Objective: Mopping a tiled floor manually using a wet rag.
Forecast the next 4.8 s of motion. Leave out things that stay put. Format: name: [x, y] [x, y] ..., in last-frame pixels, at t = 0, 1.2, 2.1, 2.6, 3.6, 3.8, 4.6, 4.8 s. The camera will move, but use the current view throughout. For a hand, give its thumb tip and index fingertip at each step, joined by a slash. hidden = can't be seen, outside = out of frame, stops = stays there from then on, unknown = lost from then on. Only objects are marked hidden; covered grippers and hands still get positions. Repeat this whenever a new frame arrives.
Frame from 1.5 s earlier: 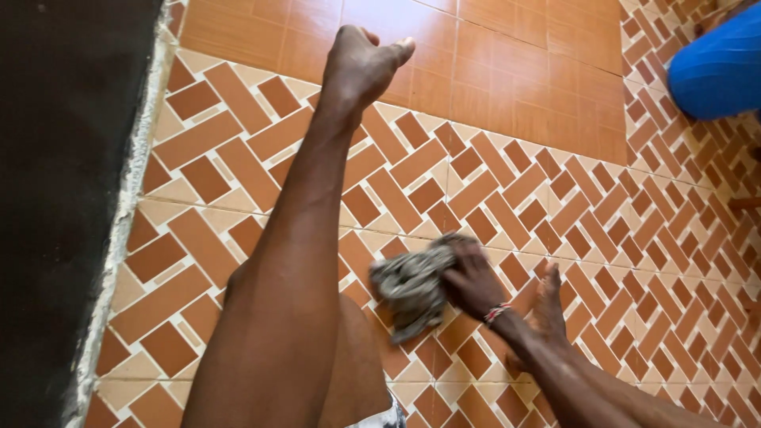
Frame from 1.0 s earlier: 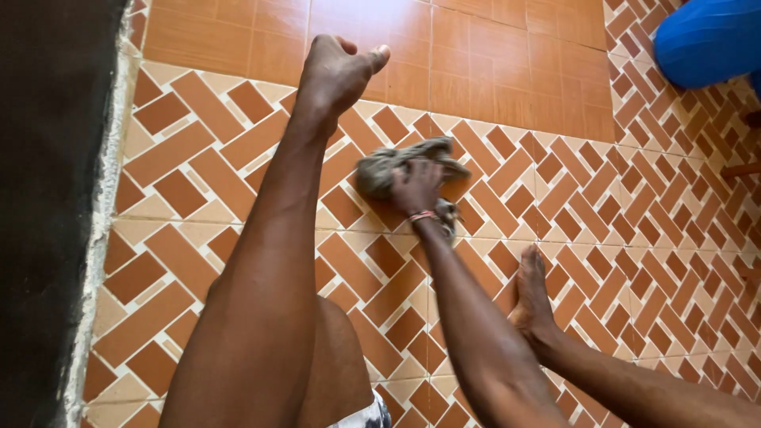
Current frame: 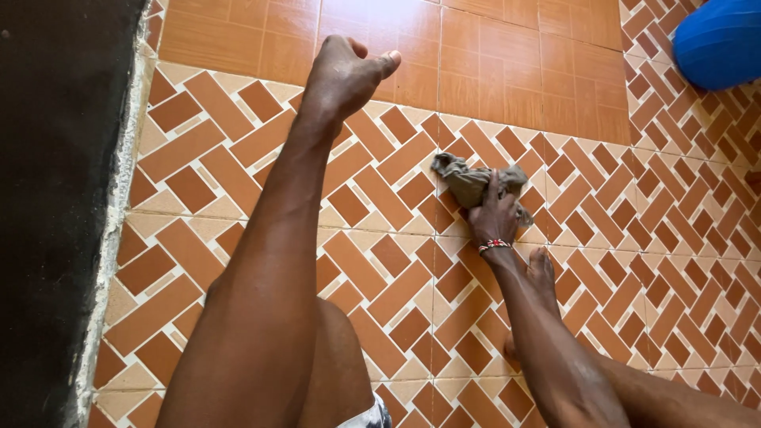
grey wet rag: [480, 187] [380, 129] [191, 264] [353, 88] [259, 159] [196, 257] [481, 141] [393, 169]
left hand: [399, 55]/[369, 55] [334, 47]/[306, 51] [377, 58]/[340, 55] [333, 40]/[234, 6] [263, 6]/[220, 14] [288, 5]/[266, 15] outside/[275, 11] outside/[314, 12]
right hand: [478, 211]/[498, 172] [393, 144]/[408, 111] [480, 293]/[497, 233] [351, 120]/[368, 80] [475, 209]/[480, 217] [510, 249]/[511, 242] [454, 157]/[496, 139] [491, 229]/[509, 219]

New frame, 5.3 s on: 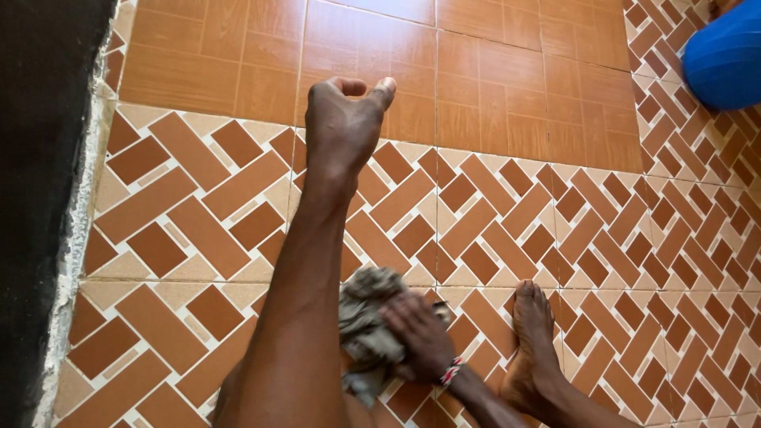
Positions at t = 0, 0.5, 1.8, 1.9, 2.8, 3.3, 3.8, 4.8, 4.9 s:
grey wet rag: [373, 326] [483, 167] [472, 171] [451, 204] [425, 143] [374, 310] [308, 252] [309, 138] [279, 175]
left hand: [392, 84]/[363, 89] [309, 99]/[285, 98] [288, 86]/[271, 96] [281, 83]/[267, 97] [319, 102]/[302, 103] [318, 88]/[300, 94] [344, 104]/[323, 107] [246, 75]/[227, 88] [249, 97]/[234, 107]
right hand: [451, 332]/[457, 282] [450, 173]/[487, 149] [433, 195]/[474, 164] [406, 225]/[444, 192] [431, 186]/[433, 148] [481, 279]/[510, 283] [466, 332]/[492, 314] [256, 191]/[264, 138] [256, 231]/[237, 195]

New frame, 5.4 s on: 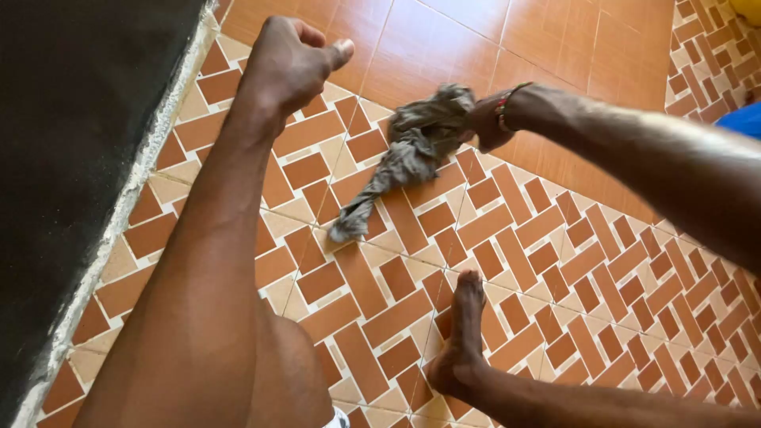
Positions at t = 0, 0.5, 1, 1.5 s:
grey wet rag: [410, 149] [427, 145] [309, 300] [482, 125]
left hand: [349, 44]/[322, 47] [315, 89]/[279, 73] [314, 86]/[280, 69] [329, 81]/[296, 63]
right hand: [480, 146]/[454, 142] [437, 180]/[437, 136] [352, 311]/[348, 273] [477, 166]/[496, 165]

